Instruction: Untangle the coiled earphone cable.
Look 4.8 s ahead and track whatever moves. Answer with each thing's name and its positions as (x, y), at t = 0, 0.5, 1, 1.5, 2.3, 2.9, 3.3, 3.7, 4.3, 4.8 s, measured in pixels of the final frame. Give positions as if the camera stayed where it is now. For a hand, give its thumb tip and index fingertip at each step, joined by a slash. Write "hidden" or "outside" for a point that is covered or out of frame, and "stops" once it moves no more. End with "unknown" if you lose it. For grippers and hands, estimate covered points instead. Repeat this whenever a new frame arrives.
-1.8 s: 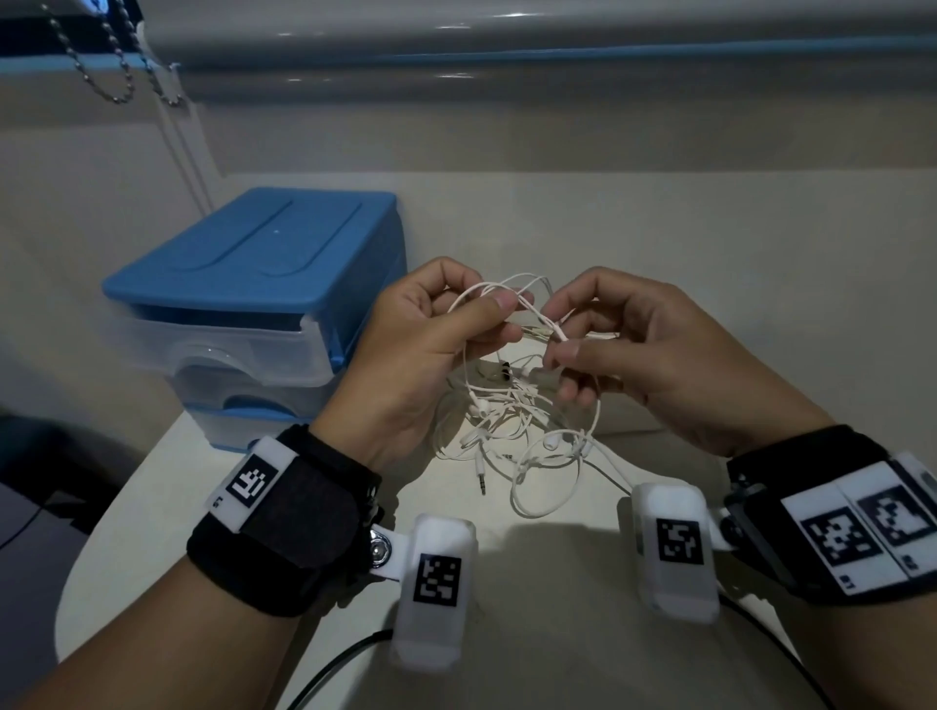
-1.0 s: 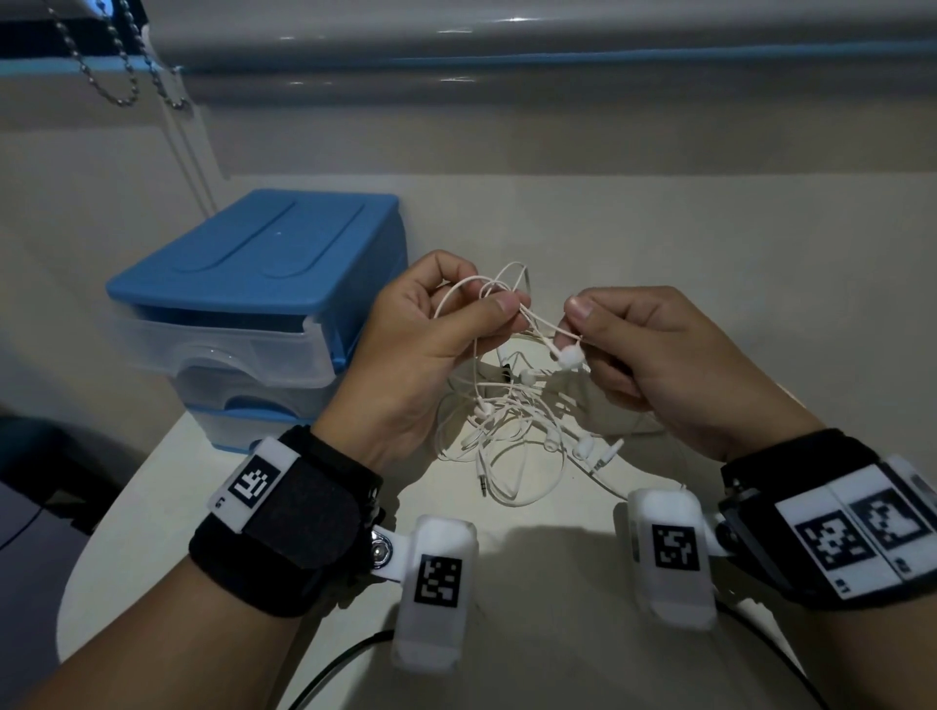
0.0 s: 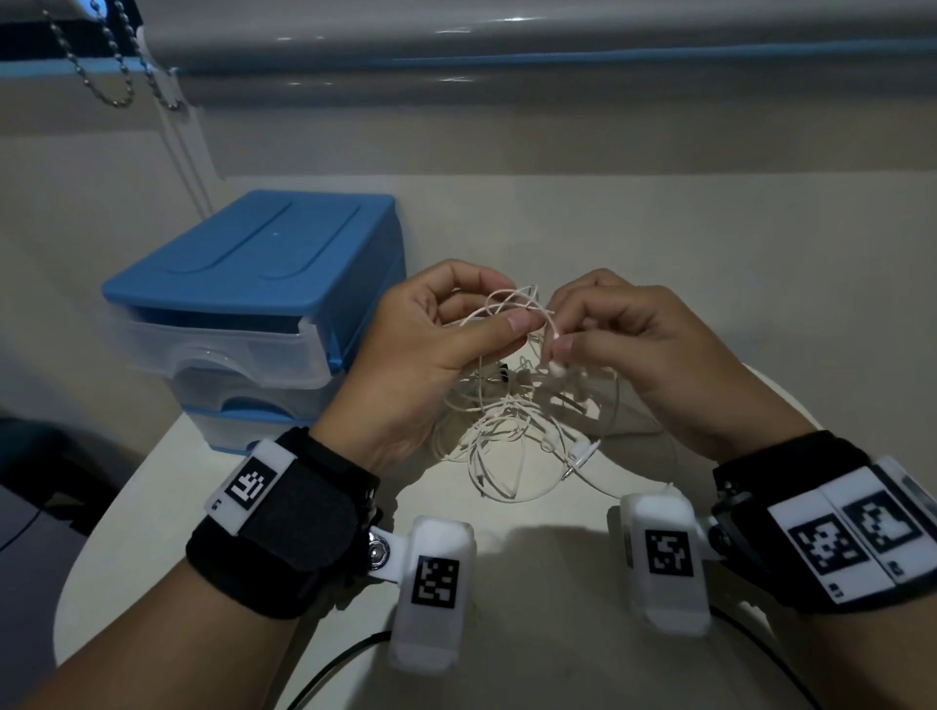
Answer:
white wired earphones: (534, 329) (553, 326) (558, 341) (562, 353) (541, 340) (550, 332) (588, 312) (573, 328) (560, 335) (569, 220)
left hand: (531, 325)/(513, 295) (510, 322)/(516, 312) (526, 332)/(534, 328) (540, 348)/(548, 347) (525, 325)/(541, 309) (512, 317)/(527, 304) (477, 294)/(497, 292) (486, 280)/(508, 273) (525, 319)/(533, 256) (457, 254)/(489, 299)
right hand: (549, 350)/(554, 353) (615, 270)/(593, 267) (563, 323)/(560, 293) (562, 320)/(572, 313) (535, 342)/(549, 337) (569, 292)/(568, 326) (725, 204)/(715, 221) (641, 291)/(668, 340) (539, 341)/(538, 350) (672, 212)/(673, 246)

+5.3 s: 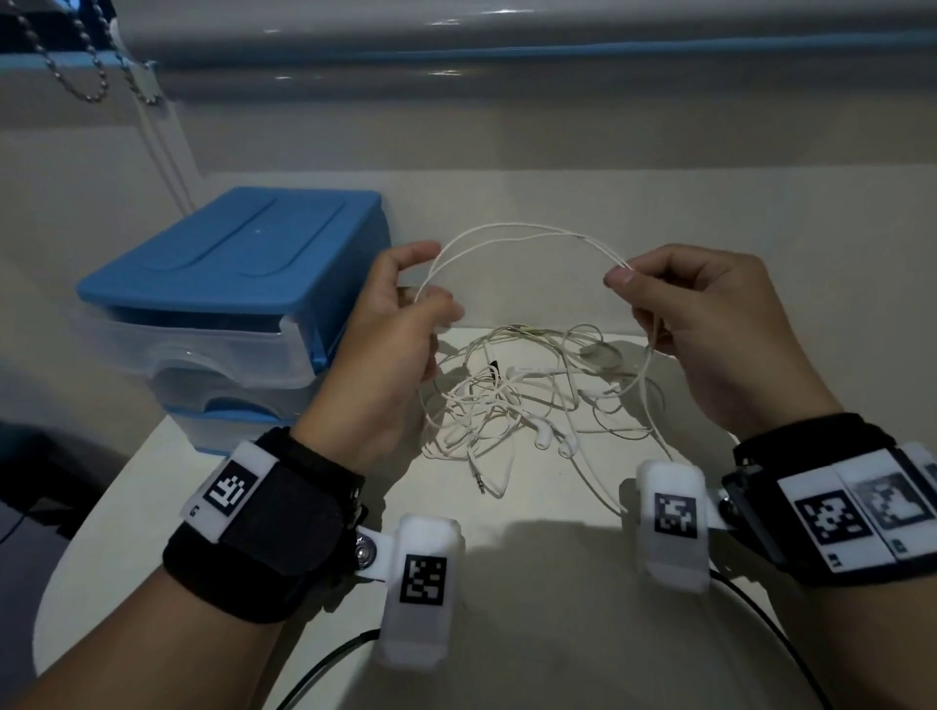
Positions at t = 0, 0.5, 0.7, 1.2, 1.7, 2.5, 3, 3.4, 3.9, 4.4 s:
white wired earphones: (542, 231) (606, 338) (581, 355) (530, 355) (510, 350) (551, 235) (528, 332) (655, 158) outside hidden
left hand: (453, 308)/(451, 252) (484, 295)/(495, 256) (526, 335)/(541, 341) (520, 327)/(525, 353) (527, 320)/(507, 373) (465, 270)/(490, 267) (488, 280)/(505, 272) (556, 329)/(578, 332) (424, 190)/(461, 238) (535, 155)/(561, 75)
right hand: (615, 276)/(611, 282) (640, 321)/(605, 245) (602, 328)/(581, 265) (571, 346)/(542, 280) (548, 313)/(559, 321) (647, 273)/(695, 307) (510, 360)/(504, 360) (643, 116)/(622, 167) (844, 81)/(881, 77) (633, 212)/(576, 203)

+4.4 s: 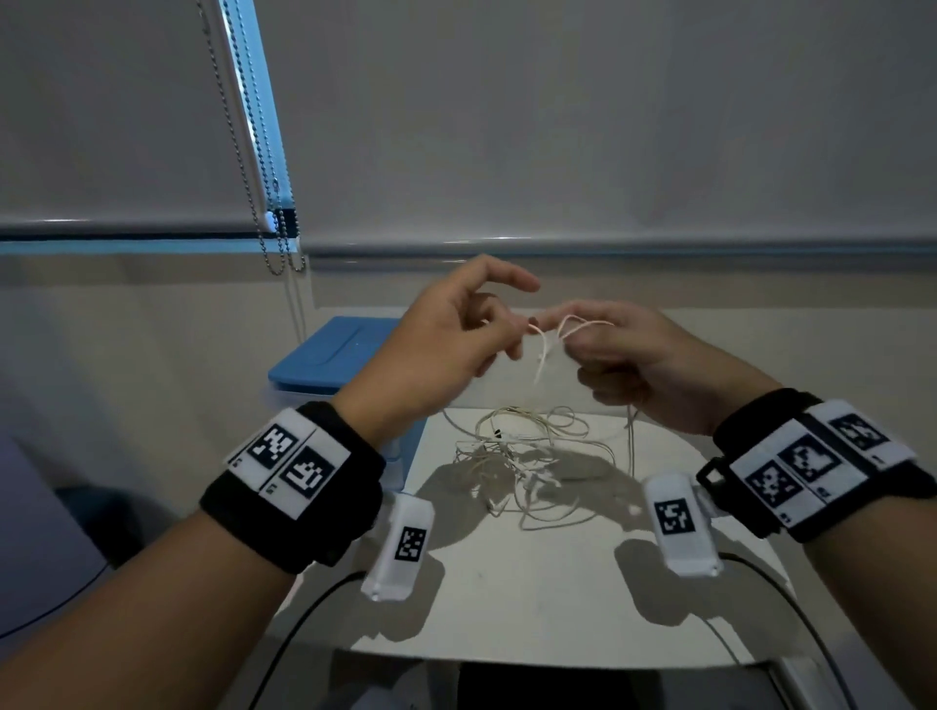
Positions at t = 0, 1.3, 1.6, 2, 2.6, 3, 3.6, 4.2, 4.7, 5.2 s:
white wired earphones: (571, 328) (561, 365) (581, 338) (587, 378) (562, 431) (553, 445) stops
white wired earphones: (501, 471) (501, 471) (501, 471) (515, 475) (498, 534) (498, 537) (512, 529) (510, 450) (509, 394) (515, 377)
left hand: (516, 322)/(525, 293) (464, 237)/(488, 263) (448, 290)/(471, 312) (522, 457)/(514, 446) (503, 510)/(502, 508) (500, 517)/(487, 483) (484, 532)/(489, 491) (504, 396)/(512, 390) (523, 389)/(530, 377) (491, 387)/(507, 385)
right hand: (554, 345)/(535, 339) (540, 372)/(539, 395) (583, 337)/(583, 360) (581, 346)/(579, 360) (553, 435)/(580, 429) (565, 399)/(605, 399) (546, 420)/(548, 429) (513, 441)/(528, 451) (528, 370)/(526, 375) (568, 368)/(565, 379)

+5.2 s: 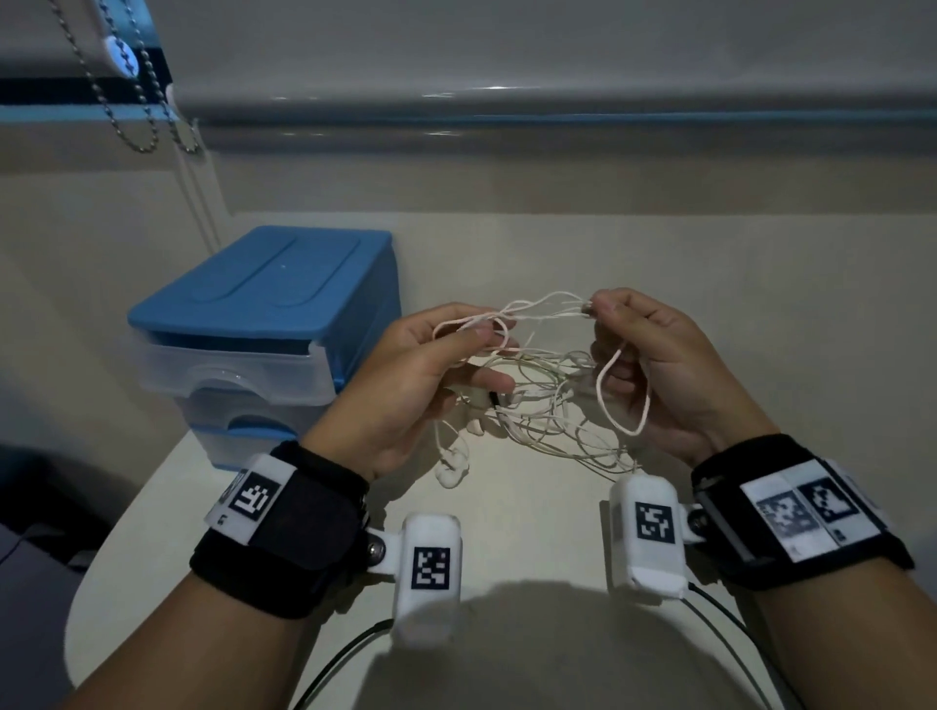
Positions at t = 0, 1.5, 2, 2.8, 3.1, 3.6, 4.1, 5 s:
white wired earphones: (520, 315) (597, 356) (580, 330) (546, 268) (609, 294) (562, 308) (507, 320) (482, 104)
left hand: (485, 330)/(507, 326) (496, 326)/(503, 309) (517, 359)/(526, 364) (454, 310)/(479, 317) (519, 343)/(512, 332) (492, 333)/(506, 341) (473, 244)/(524, 234) (425, 35)/(469, 88)
right hand: (599, 302)/(592, 317) (676, 244)/(667, 208) (722, 108)/(703, 67) (666, 160)/(624, 226) (722, 98)/(651, 114) (631, 190)/(582, 232) (611, 341)/(613, 341) (536, 197)/(530, 245)

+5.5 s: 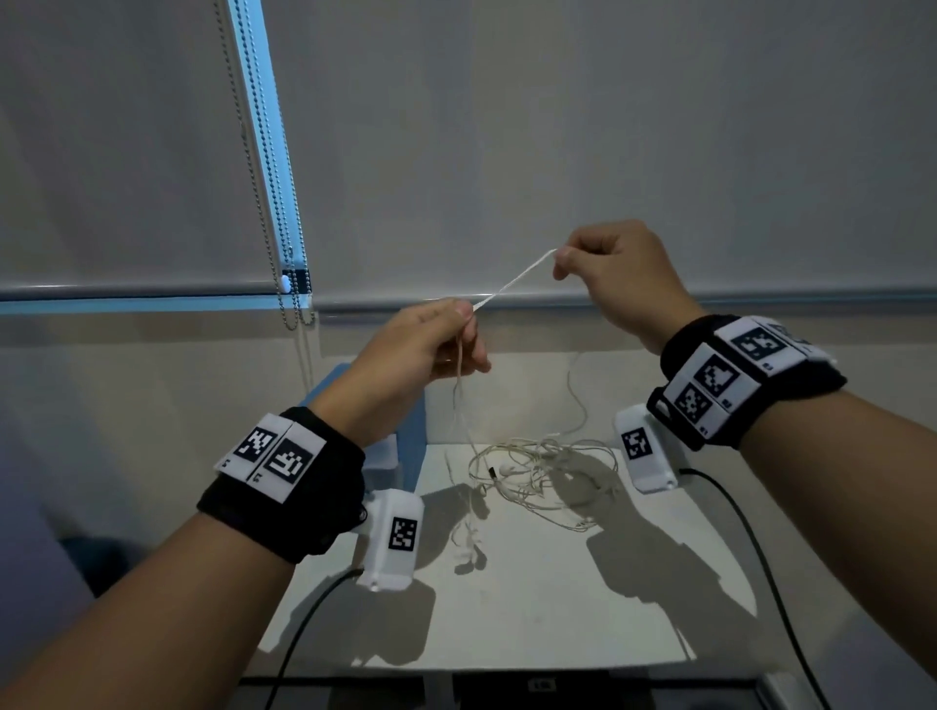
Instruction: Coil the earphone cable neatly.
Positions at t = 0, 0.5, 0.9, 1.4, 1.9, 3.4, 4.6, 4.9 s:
white wired earphones: (483, 303) (467, 371) (486, 348) (494, 350) (446, 386) (474, 391) (477, 374) (440, 380)
left hand: (466, 305)/(471, 339) (476, 335)/(479, 365) (471, 353)/(477, 376) (454, 333)/(464, 364) (432, 336)/(447, 325) (477, 376)/(499, 398) (465, 360)/(488, 391) (441, 355)/(455, 339)
right hand: (560, 252)/(557, 277) (592, 348)/(576, 340) (488, 353)/(486, 381) (536, 350)/(546, 380) (489, 436)/(503, 465) (480, 385)/(497, 417) (496, 351)/(507, 381) (471, 420)/(490, 448)

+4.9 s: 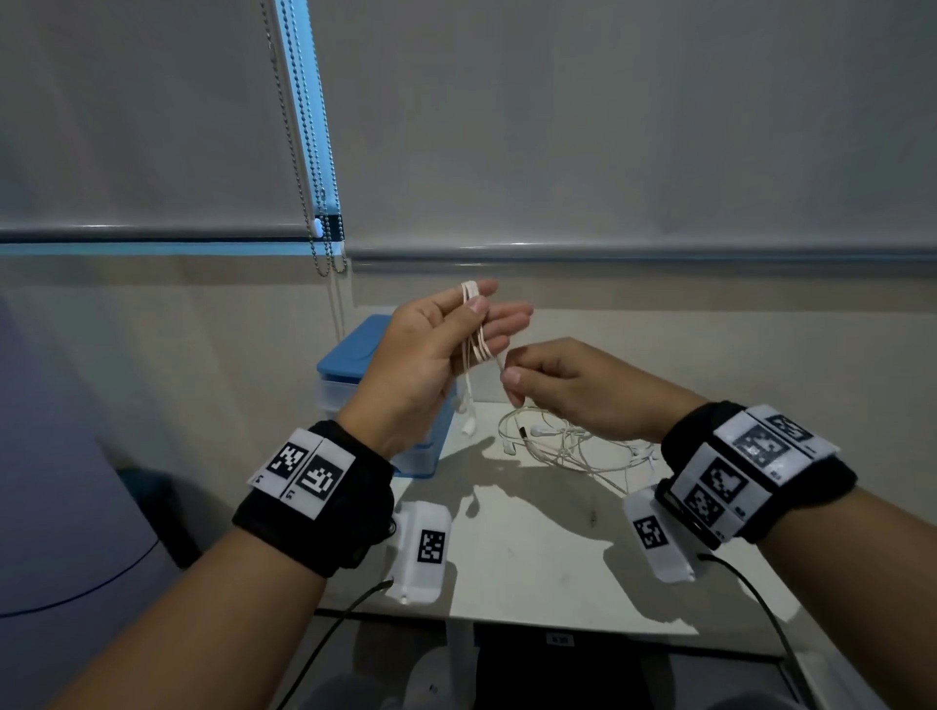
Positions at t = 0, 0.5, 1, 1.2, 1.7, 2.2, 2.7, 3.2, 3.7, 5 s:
white wired earphones: (474, 329) (510, 323) (468, 333) (490, 367) (502, 366) (493, 366) (505, 351) (499, 347) (492, 363) (497, 486)
left hand: (477, 302)/(493, 286) (493, 315)/(519, 353) (470, 299)/(488, 296) (492, 329)/(508, 365) (499, 323)/(506, 362) (502, 316)/(523, 348) (493, 335)/(495, 330) (481, 322)/(496, 315) (480, 335)/(486, 324) (487, 472)/(486, 448)
right hand: (506, 374)/(524, 404) (539, 296)/(549, 326) (499, 402)/(512, 429) (502, 368)/(510, 394) (515, 324)/(516, 334) (505, 342)/(496, 343) (522, 346)/(512, 342) (512, 375)/(507, 368) (539, 364)/(527, 373) (538, 494)/(535, 507)

